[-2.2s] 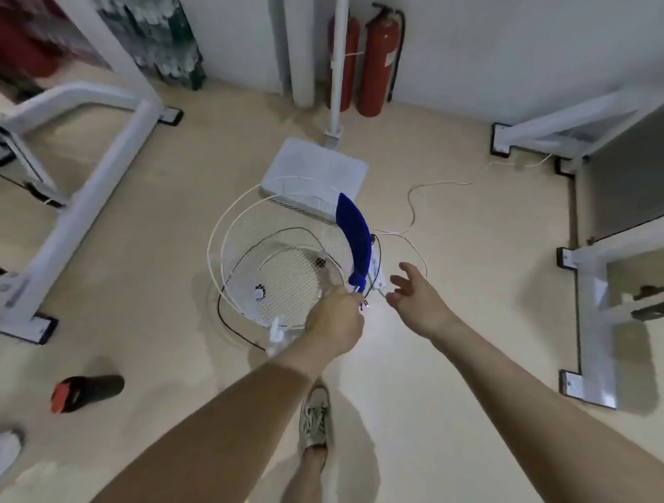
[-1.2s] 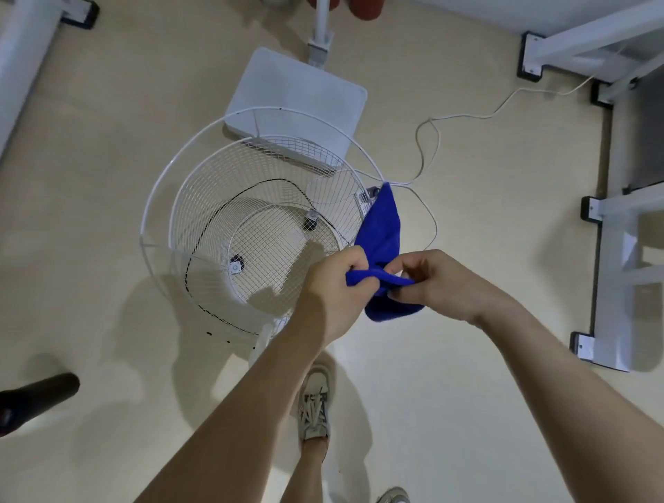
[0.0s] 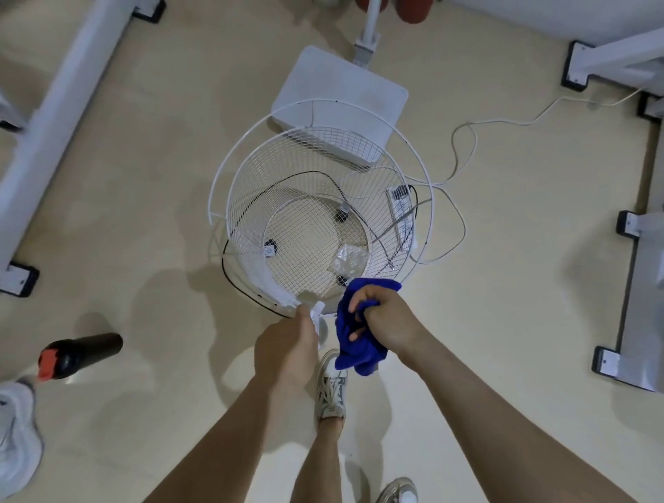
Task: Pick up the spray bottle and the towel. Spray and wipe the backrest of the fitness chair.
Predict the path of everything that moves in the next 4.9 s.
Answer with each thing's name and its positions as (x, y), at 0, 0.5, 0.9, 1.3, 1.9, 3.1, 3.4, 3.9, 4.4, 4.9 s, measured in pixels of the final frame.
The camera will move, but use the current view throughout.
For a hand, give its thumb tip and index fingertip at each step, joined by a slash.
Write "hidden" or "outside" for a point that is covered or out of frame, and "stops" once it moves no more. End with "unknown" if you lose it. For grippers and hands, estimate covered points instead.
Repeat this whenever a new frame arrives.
blue towel: (358, 327) (497, 376) outside hidden hidden hidden hidden hidden hidden hidden
white spray bottle: (315, 322) (390, 368) (637, 322) hidden hidden hidden hidden hidden hidden hidden
left hand: (310, 320)/(306, 301) (399, 328)/(375, 329) outside unknown
right hand: (379, 318)/(352, 310) (514, 359)/(480, 335) outside unknown

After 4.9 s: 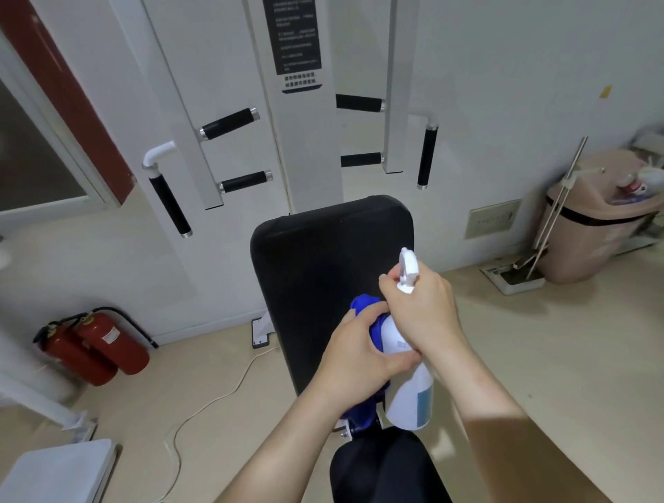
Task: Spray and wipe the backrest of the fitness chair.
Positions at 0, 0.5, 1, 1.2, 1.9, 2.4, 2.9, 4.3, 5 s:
blue towel: (367, 358) (366, 383) (311, 425) (297, 409) (277, 243) (306, 253) (352, 229) (376, 243) (331, 315)
white spray bottle: (408, 365) (431, 380) (382, 423) (372, 428) (334, 292) (382, 309) (449, 321) (459, 352) (463, 367)
left hand: (425, 355)/(406, 307) (370, 331)/(382, 323) (308, 373)/(323, 365) (290, 360)/(312, 347) (269, 213)/(259, 197) (314, 261)/(301, 217) (416, 232)/(402, 231) (380, 224)/(396, 205) (345, 321)/(361, 315)
right hand: (386, 275)/(394, 287) (386, 304)/(387, 307) (323, 353)/(339, 365) (310, 350)/(320, 356) (309, 212)/(320, 211) (371, 244)/(376, 244) (434, 264)/(437, 263) (424, 293)/(440, 304) (426, 305)/(433, 313)

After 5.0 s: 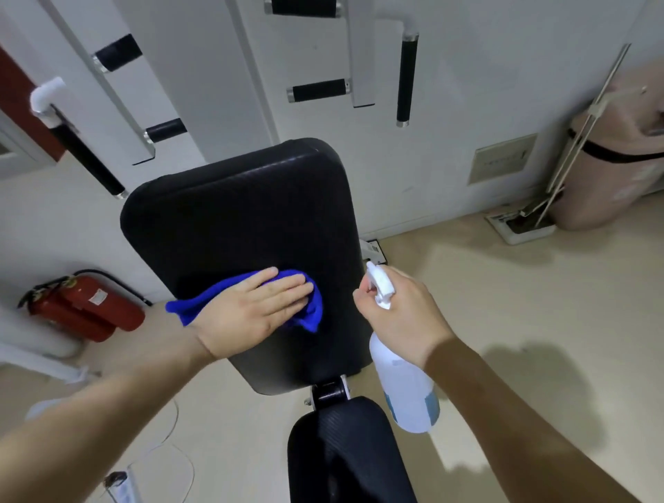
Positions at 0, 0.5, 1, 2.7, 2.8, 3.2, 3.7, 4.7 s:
blue towel: (259, 296) (194, 303) (194, 315) hidden (279, 218) (311, 265) (324, 320) (282, 307)
white spray bottle: (400, 368) (340, 400) (299, 408) hidden (397, 380) (410, 386) (412, 407) (400, 412)
left hand: (276, 303)/(299, 293) (168, 293)/(188, 278) (166, 309)/(169, 279) unknown
right hand: (361, 288)/(371, 298) (285, 324)/(305, 340) (252, 345)/(268, 357) unknown

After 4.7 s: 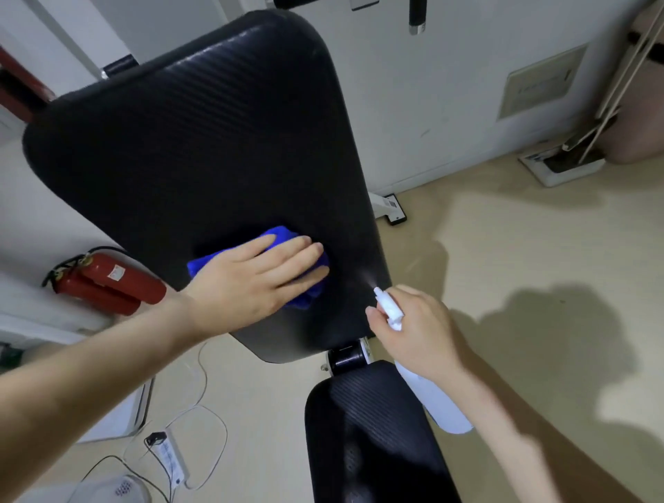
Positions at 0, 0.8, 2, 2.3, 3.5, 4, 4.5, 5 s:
blue towel: (272, 264) (334, 298) (210, 297) (242, 326) (318, 330) (297, 327) (332, 333) (291, 335)
white spray bottle: (425, 384) (403, 396) (266, 396) (289, 404) (423, 378) (435, 384) (448, 397) (416, 399)
left hand: (282, 266)/(316, 255) (366, 309)/(377, 297) (194, 294)/(213, 280) (240, 332)/(266, 318) (347, 326)/(354, 314) (301, 321)/(299, 307) (364, 342)/(361, 328) (278, 335)/(275, 325)
right hand: (374, 306)/(397, 325) (374, 330)/(384, 338) (260, 389)/(267, 377) (283, 397)/(279, 375) (379, 364)/(379, 347) (395, 357)/(401, 347) (394, 373)/(385, 353) (361, 385)/(356, 372)

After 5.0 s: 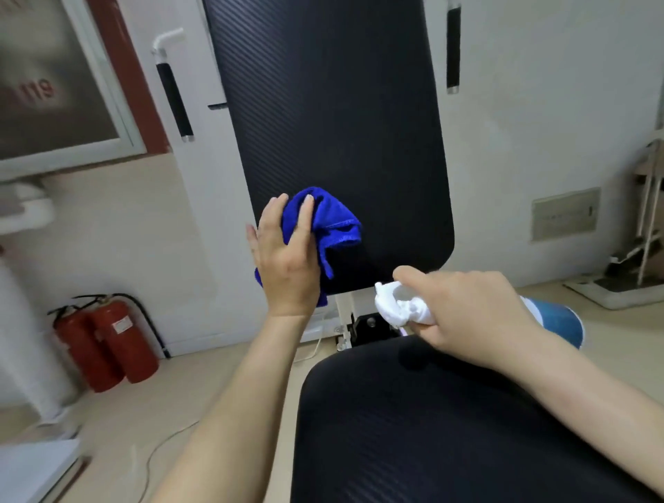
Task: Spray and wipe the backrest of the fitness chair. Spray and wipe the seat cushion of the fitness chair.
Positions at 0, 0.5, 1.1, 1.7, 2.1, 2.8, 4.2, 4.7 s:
blue towel: (316, 233) (263, 281) (308, 325) (429, 241) (407, 261) (291, 318) (213, 471) (291, 321)
white spray bottle: (498, 319) (475, 316) (532, 327) (485, 319) (476, 324) (502, 321) (473, 359) (409, 348)
left hand: (300, 228)/(303, 200) (264, 264)/(272, 268) (323, 282)/(310, 304) (452, 267)/(457, 265) (424, 277)/(422, 288) (284, 319)/(316, 305) (211, 406)/(230, 405) (297, 314)/(288, 301)
right hand: (404, 305)/(398, 272) (400, 347)/(394, 318) (443, 299)/(444, 274) (472, 317)/(475, 286) (464, 321)/(462, 289) (427, 316)/(413, 289) (330, 382)/(342, 359) (385, 349)/(387, 329)

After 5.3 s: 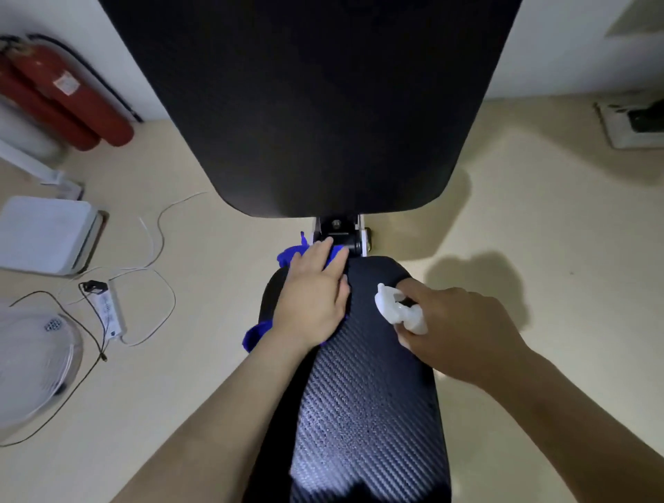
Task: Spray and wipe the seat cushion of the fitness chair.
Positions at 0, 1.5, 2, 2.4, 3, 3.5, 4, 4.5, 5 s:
blue towel: (296, 270) (379, 260) (331, 269) (310, 269) (359, 295) (346, 353) (296, 423) (352, 436) (318, 478)
white spray bottle: (412, 317) (431, 232) (440, 327) (455, 337) (534, 395) (509, 487) outside outside outside
left hand: (346, 278)/(343, 258) (345, 236)/(350, 224) (363, 294)/(375, 264) (383, 260)/(389, 242) (431, 302)/(435, 293) (378, 378)/(386, 329) (306, 475)/(315, 407) (417, 486)/(435, 431) outside/(325, 473)
right hand: (404, 322)/(393, 296) (411, 244)/(405, 190) (412, 331)/(420, 297) (423, 339)/(429, 302) (457, 347)/(463, 306) (447, 434)/(443, 389) outside outside outside

